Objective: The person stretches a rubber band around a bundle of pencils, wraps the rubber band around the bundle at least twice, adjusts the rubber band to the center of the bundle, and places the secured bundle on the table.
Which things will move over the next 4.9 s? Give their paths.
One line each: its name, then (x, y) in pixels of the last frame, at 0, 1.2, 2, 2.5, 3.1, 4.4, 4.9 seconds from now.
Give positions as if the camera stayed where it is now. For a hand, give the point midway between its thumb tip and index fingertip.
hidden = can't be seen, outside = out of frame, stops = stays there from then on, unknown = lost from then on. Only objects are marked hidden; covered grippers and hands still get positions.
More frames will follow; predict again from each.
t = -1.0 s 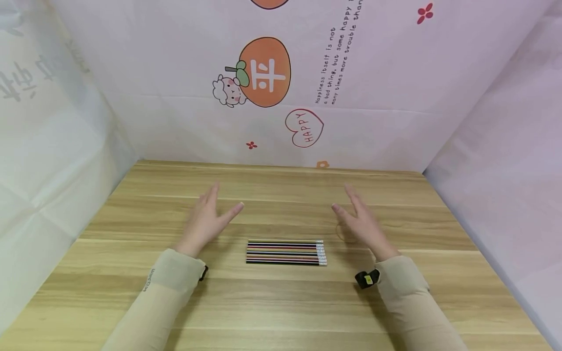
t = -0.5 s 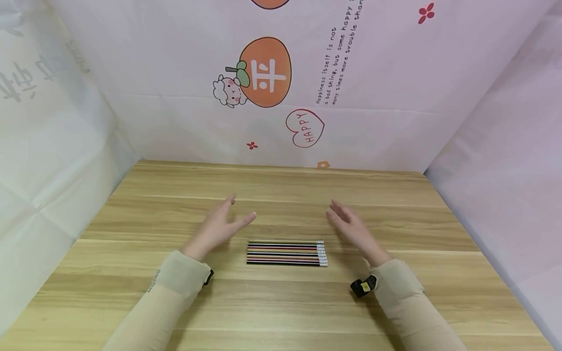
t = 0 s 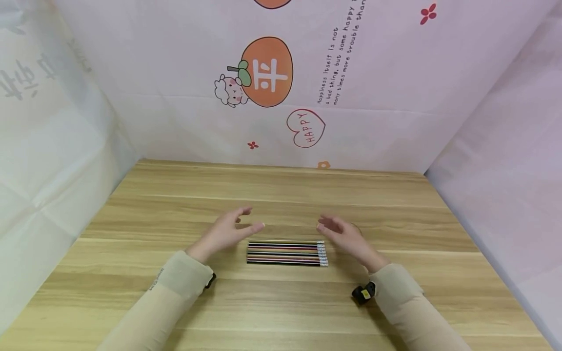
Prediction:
bundle of striped pencils: (287, 253) (287, 253) (286, 253) (287, 252) (286, 252) (287, 247) (287, 242)
left hand: (264, 216) (270, 249) (267, 254) (267, 253) (268, 252) (265, 256) (273, 253)
right hand: (325, 220) (312, 248) (312, 256) (312, 256) (315, 255) (315, 255) (317, 251)

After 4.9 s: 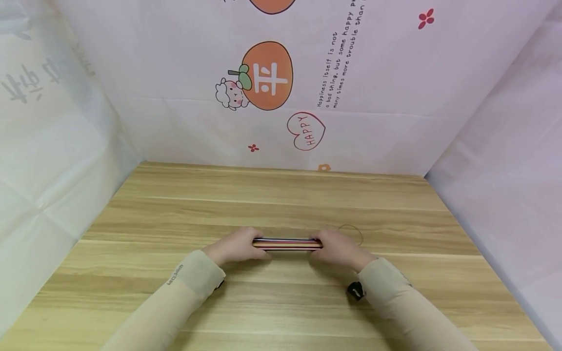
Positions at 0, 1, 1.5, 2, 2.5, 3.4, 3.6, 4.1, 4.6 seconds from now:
bundle of striped pencils: (287, 244) (292, 239) stops
left hand: (273, 255) (288, 238) (291, 239) (288, 238) stops
right hand: (317, 253) (321, 249) (321, 246) (319, 241) (341, 220) (359, 227) (362, 233) (362, 239) (354, 223)

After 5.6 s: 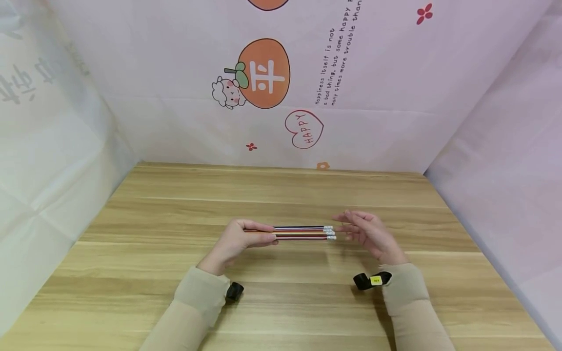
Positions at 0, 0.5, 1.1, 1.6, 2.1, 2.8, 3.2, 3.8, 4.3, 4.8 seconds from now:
bundle of striped pencils: (290, 233) (289, 230) (291, 229) (292, 229) (295, 230) (296, 221) (293, 219) (292, 219) (289, 226) (291, 227)
tan rubber band: (341, 226) (331, 226) (316, 226) (316, 227) (314, 229) (313, 218) (312, 215) (317, 215) (315, 222) (319, 223)
left hand: (280, 235) (280, 233) (280, 232) (280, 230) (283, 232) (283, 225) (279, 221) (279, 220) (278, 224) (284, 230)
right hand: (347, 216) (332, 220) (316, 229) (314, 229) (305, 229) (323, 211) (325, 208) (330, 206) (320, 217) (319, 220)

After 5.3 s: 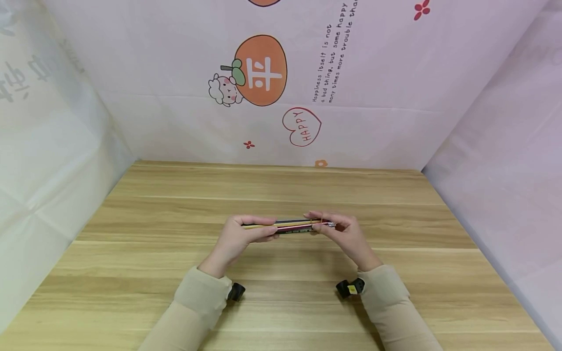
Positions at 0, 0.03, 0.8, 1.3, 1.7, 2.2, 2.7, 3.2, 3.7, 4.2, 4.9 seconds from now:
bundle of striped pencils: (289, 226) (289, 226) (291, 234) (293, 233) (291, 223) (293, 222) (289, 219) (285, 217) (281, 218) (280, 222) (282, 225)
tan rubber band: (318, 223) (318, 223) (319, 231) (317, 231) (314, 220) (314, 216) (310, 211) (307, 210) (304, 213) (303, 220) (307, 223)
left hand: (280, 227) (281, 227) (281, 234) (282, 231) (278, 224) (280, 222) (274, 221) (270, 216) (267, 215) (266, 219) (268, 222)
right hand: (317, 220) (317, 220) (320, 215) (315, 212) (322, 208) (343, 206) (346, 203) (332, 205) (321, 209) (317, 218) (320, 223)

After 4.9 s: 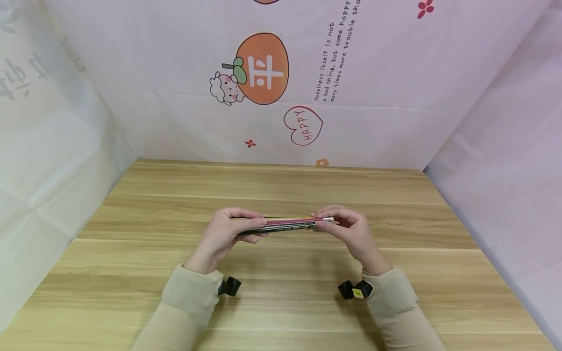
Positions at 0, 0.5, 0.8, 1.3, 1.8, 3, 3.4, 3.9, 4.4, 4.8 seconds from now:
bundle of striped pencils: (284, 224) (286, 224) (288, 223) (285, 221) (291, 227) (301, 227) (295, 219) (298, 221) (301, 227) (297, 226)
tan rubber band: (308, 222) (310, 222) (311, 222) (313, 219) (311, 225) (308, 225) (302, 218) (303, 220) (299, 226) (295, 227)
left hand: (269, 221) (271, 223) (274, 220) (272, 218) (282, 223) (288, 225) (283, 218) (284, 220) stops
right hand: (322, 222) (318, 221) (318, 223) (324, 218) (313, 225) (302, 227) (311, 217) (306, 221) (294, 226) (298, 224)

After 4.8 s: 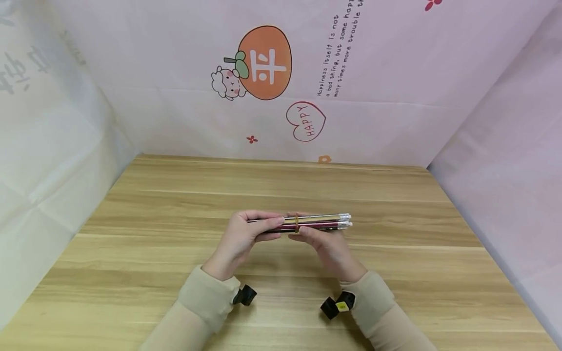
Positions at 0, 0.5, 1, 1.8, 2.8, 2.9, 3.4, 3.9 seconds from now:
bundle of striped pencils: (299, 223) (291, 218) (288, 221) (287, 220) (290, 219) (290, 220) (292, 227) (291, 228)
tan rubber band: (297, 224) (289, 218) (287, 221) (286, 220) (294, 218) (295, 219) (294, 226) (293, 228)
left hand: (288, 219) (280, 214) (279, 213) (277, 211) (272, 215) (271, 216) (271, 223) (271, 224)
right hand: (300, 221) (327, 204) (325, 209) (320, 210) (327, 215) (327, 216) (328, 224) (323, 225)

